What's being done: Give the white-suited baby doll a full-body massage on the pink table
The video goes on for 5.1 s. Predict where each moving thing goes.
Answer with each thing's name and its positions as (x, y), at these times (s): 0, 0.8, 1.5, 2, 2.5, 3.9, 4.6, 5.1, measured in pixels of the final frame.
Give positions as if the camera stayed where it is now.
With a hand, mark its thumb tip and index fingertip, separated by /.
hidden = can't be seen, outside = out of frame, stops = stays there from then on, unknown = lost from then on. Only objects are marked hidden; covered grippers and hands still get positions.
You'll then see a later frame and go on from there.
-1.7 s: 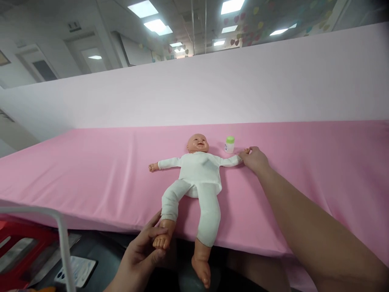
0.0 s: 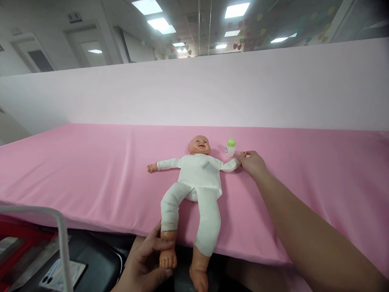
left hand: (170, 269)/(170, 245) (187, 201)/(188, 188) (168, 256)/(168, 232) (167, 259)/(170, 237) (184, 203)/(184, 187) (175, 230)/(176, 211) (186, 213)/(188, 195) (171, 264)/(176, 242)
right hand: (239, 158)/(243, 156) (203, 175)/(194, 173) unknown

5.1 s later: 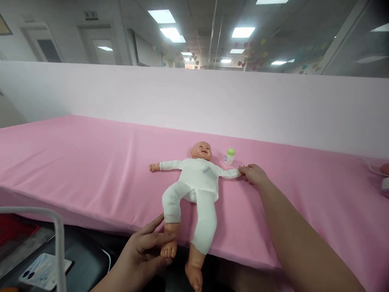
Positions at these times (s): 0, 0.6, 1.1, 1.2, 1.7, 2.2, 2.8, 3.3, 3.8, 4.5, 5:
left hand: (173, 256)/(178, 236) (155, 193)/(156, 184) (160, 168)/(154, 165) (159, 168)/(155, 166) (164, 158)/(161, 159) (190, 152)/(191, 151) (196, 165)/(197, 166) (166, 150)/(169, 152) (168, 147)/(170, 149) (195, 166)/(198, 164) unknown
right hand: (239, 169)/(243, 168) (243, 221)/(236, 201) (208, 272)/(214, 235) (200, 270)/(210, 237) (206, 270)/(217, 240) (218, 219)/(229, 194) (204, 175)/(209, 164) (215, 249)/(217, 225) (205, 275)/(208, 245) (205, 184)/(208, 174) (215, 255)/(216, 229)

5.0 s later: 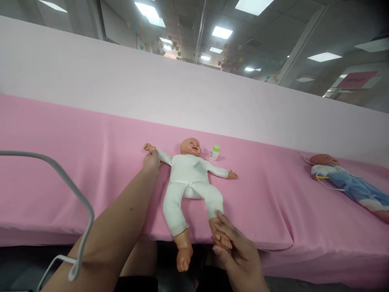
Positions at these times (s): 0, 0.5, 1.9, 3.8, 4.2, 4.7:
right hand: (214, 246)/(214, 222) (210, 252)/(210, 229) (214, 269)/(213, 242) (215, 242)/(215, 220) (201, 193)/(202, 181) (215, 242)/(215, 221)

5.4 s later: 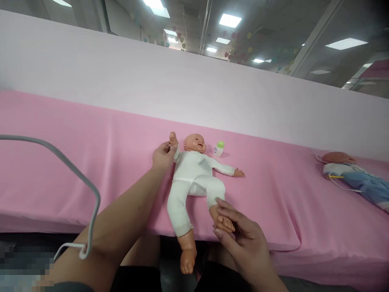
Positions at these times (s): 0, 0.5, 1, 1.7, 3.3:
left hand: (176, 146)/(174, 144) (190, 160)/(191, 154) (158, 143)/(159, 148) (182, 153)/(181, 147) unknown
right hand: (216, 229)/(217, 210) (201, 188)/(201, 176) (222, 243)/(218, 221) (215, 216)/(213, 199) (204, 265)/(203, 242)

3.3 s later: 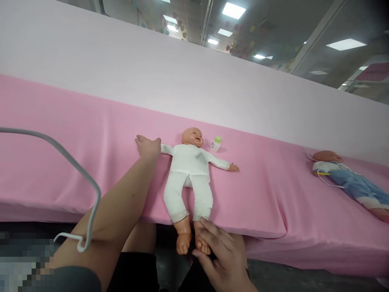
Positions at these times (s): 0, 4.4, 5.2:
right hand: (197, 249)/(197, 229) (213, 178)/(208, 171) (190, 208)/(192, 206)

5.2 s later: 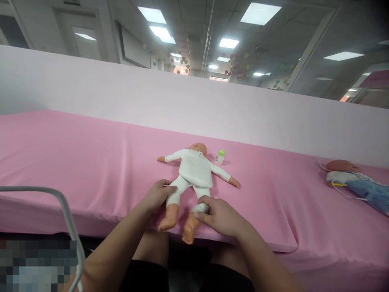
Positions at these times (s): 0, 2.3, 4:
right hand: (197, 214)/(199, 213) (195, 181)/(198, 168) (198, 162)/(199, 162)

